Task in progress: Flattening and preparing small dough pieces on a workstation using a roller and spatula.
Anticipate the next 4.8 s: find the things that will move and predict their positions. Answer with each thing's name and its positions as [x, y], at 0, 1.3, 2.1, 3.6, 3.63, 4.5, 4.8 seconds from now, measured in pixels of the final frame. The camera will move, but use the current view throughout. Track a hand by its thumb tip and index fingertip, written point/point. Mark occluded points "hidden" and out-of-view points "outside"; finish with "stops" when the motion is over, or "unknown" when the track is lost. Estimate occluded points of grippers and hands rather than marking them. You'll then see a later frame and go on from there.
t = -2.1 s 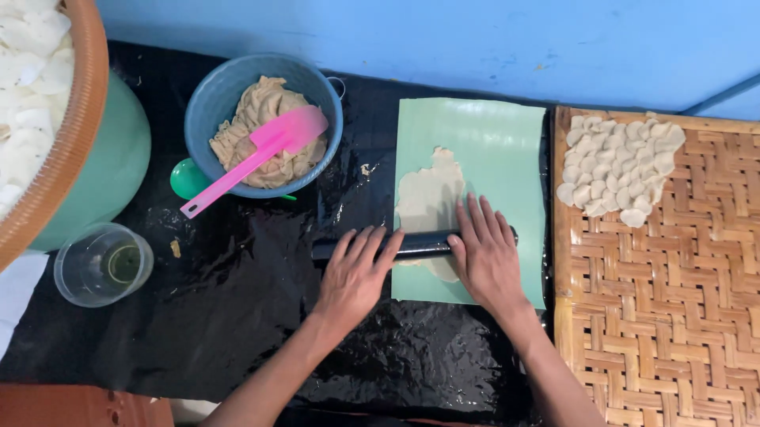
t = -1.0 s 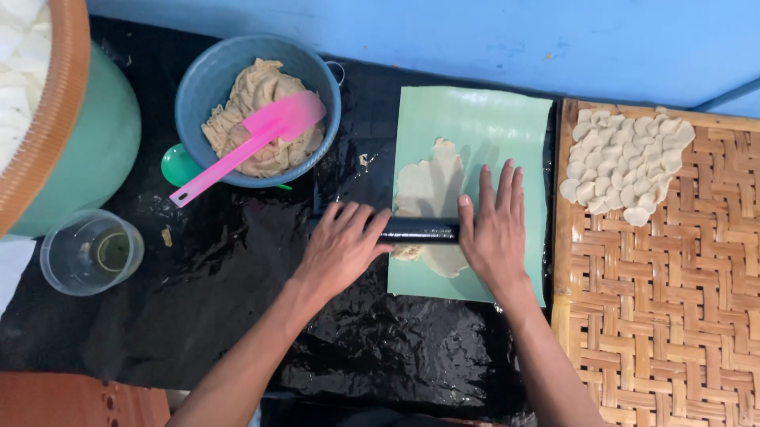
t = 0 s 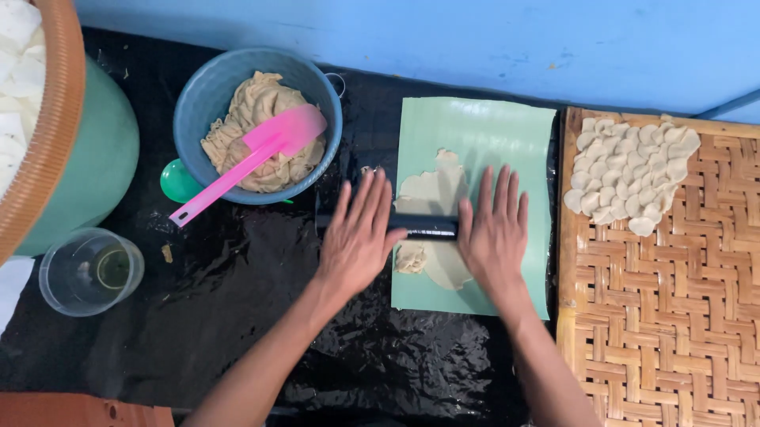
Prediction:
black rolling pin: [420, 227] [423, 233] [435, 170] [427, 227] [427, 234] [433, 193] [429, 212]
left hand: [405, 231]/[383, 182] [377, 255]/[389, 219] [421, 122]/[397, 84] [405, 233]/[390, 184] [395, 241]/[391, 195] [418, 175]/[397, 129] [397, 236]/[401, 197]
right hand: [464, 202]/[494, 167] [454, 230]/[483, 193] [463, 118]/[485, 85] [447, 234]/[475, 198] [448, 238]/[476, 201] [462, 149]/[491, 116] [456, 204]/[486, 168]

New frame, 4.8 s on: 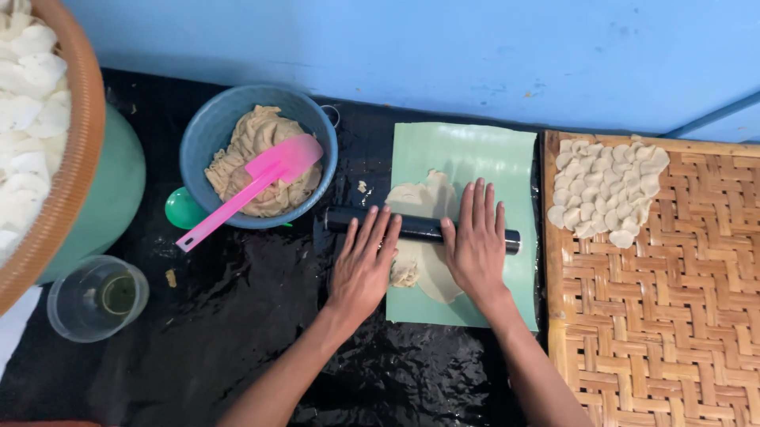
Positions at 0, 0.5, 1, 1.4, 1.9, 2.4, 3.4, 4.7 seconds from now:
black rolling pin: [423, 229] [430, 189] [436, 176] [434, 183] [421, 249] [417, 239] [420, 280] [425, 268]
flattened dough: [424, 237] [424, 237] [424, 237] [430, 239] [425, 220] stops
left hand: [393, 253]/[396, 216] [428, 167]/[408, 133] [419, 186]/[414, 160] [408, 200]/[409, 170] [393, 270]/[395, 235] [413, 250]/[390, 202] [381, 299]/[383, 266] [396, 282]/[375, 239]
right hand: [448, 221]/[474, 186] [455, 174]/[468, 143] [476, 134]/[486, 112] [425, 341]/[417, 310] [437, 268]/[441, 249] [446, 217]/[458, 184] [467, 319]/[455, 296] [450, 277]/[472, 238]

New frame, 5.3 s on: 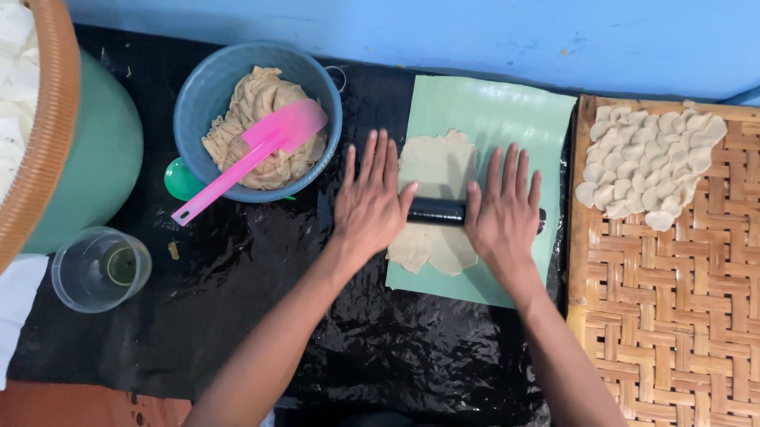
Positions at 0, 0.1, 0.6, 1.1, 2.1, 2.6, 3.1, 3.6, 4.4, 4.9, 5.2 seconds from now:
black rolling pin: [437, 211] [436, 223] [432, 264] [432, 231] [440, 278] [436, 314] [436, 277] [438, 217] [436, 280] [428, 322] [425, 331]
left hand: [413, 182]/[387, 141] [412, 209]/[385, 166] [384, 298]/[383, 254] [367, 246]/[388, 215] [381, 334]/[374, 275] [375, 314]/[374, 284] [384, 292]/[380, 263] [404, 172]/[380, 133] [396, 312]/[372, 257] [366, 320]/[338, 278] [247, 188]/[226, 153]
right hand: [473, 184]/[501, 149] [471, 209]/[501, 173] [452, 316]/[487, 272] [454, 290]/[458, 273] [467, 307]/[493, 269] [468, 350]/[478, 325] [461, 293]/[467, 263] [468, 177]/[484, 142] [459, 309]/[483, 272] [446, 351]/[462, 321] [418, 343]/[432, 309]

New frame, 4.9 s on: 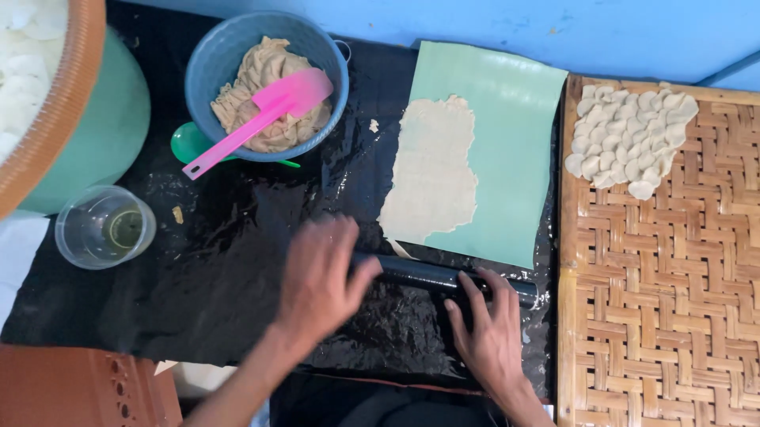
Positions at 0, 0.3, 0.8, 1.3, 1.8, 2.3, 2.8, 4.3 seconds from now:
black rolling pin: [432, 276] [430, 283] [434, 294] stops
pink spatula: [262, 120] [259, 117] [322, 199] [361, 244] [370, 245] [362, 256] [361, 276] [374, 206]
left hand: [376, 265]/[350, 224] [262, 140]/[245, 104] [338, 215]/[313, 177] [362, 257]/[349, 262] [372, 248]/[360, 258] [368, 252]/[355, 270] [368, 271]/[354, 283] [378, 202]/[368, 213]
right hand: [450, 303]/[466, 272] [424, 295]/[437, 262] [426, 316]/[441, 283] [432, 289]/[449, 254] [431, 287]/[444, 261] [428, 289]/[447, 270] stops

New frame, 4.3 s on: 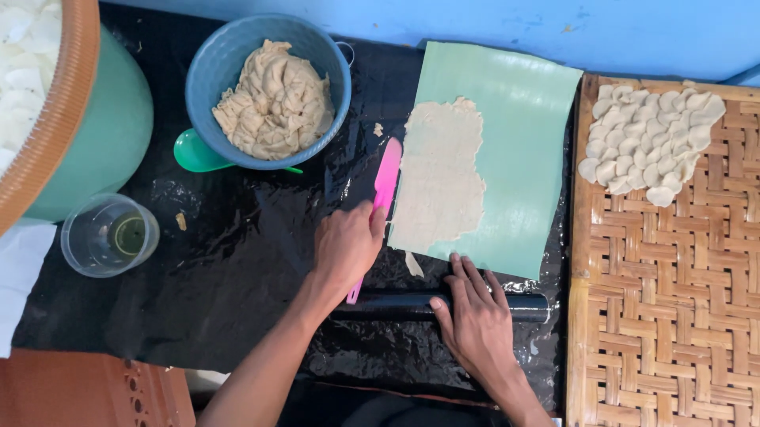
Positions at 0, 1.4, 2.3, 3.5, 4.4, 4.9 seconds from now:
pink spatula: [379, 211] [396, 158] [363, 141] [338, 161] [322, 273] [329, 279]
small clump of dough scraps: hidden hidden [394, 152] [394, 150] [388, 272] [396, 270]
left hand: [382, 209]/[371, 220] [399, 159]/[387, 173] [363, 144]/[368, 125] [344, 166]/[355, 148] [344, 272]/[335, 275] [355, 270]/[340, 277]
right hand: [433, 299]/[451, 278] [435, 296]/[452, 278] [435, 296]/[452, 277] [436, 295]/[452, 277] [433, 298]/[444, 270] [409, 300]/[405, 269]

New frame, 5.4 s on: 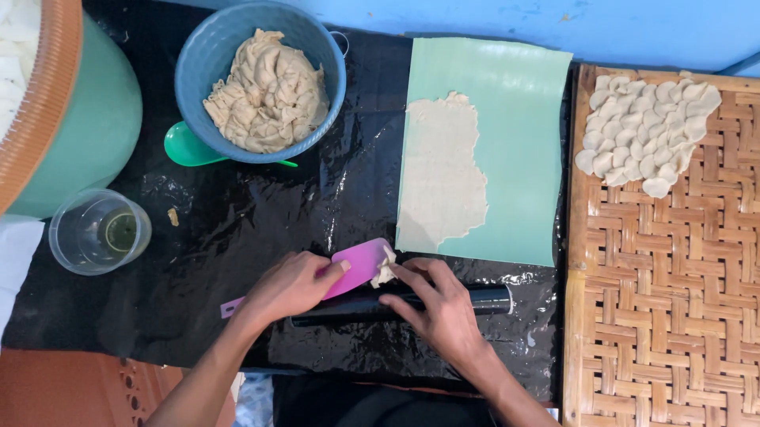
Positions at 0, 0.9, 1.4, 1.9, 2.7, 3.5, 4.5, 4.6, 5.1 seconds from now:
black rolling pin: [401, 306] [401, 306] [378, 294] [357, 285] [440, 245] [455, 242] [457, 218] [457, 229] [461, 235]
pink spatula: [316, 279] [316, 235] [308, 226] stops
small clump of dough scraps: [384, 268] [458, 241] [453, 245] [456, 247] hidden hidden [460, 246] [460, 246] hidden
left hand: [347, 267]/[324, 287] [333, 259]/[311, 234] [367, 307]/[361, 273] [326, 297]/[325, 258] [409, 263]/[403, 225] [427, 255]/[435, 221] [435, 235]/[442, 199] [439, 242]/[443, 206] [445, 254]/[434, 201]
right hand: [386, 301]/[395, 266] [464, 263]/[458, 243] [457, 256]/[463, 240] [465, 251]/[470, 240] [480, 259]/[494, 241] [505, 247]/[517, 223] [516, 200]/[521, 183] [515, 224]/[518, 204] [495, 233]/[509, 199]

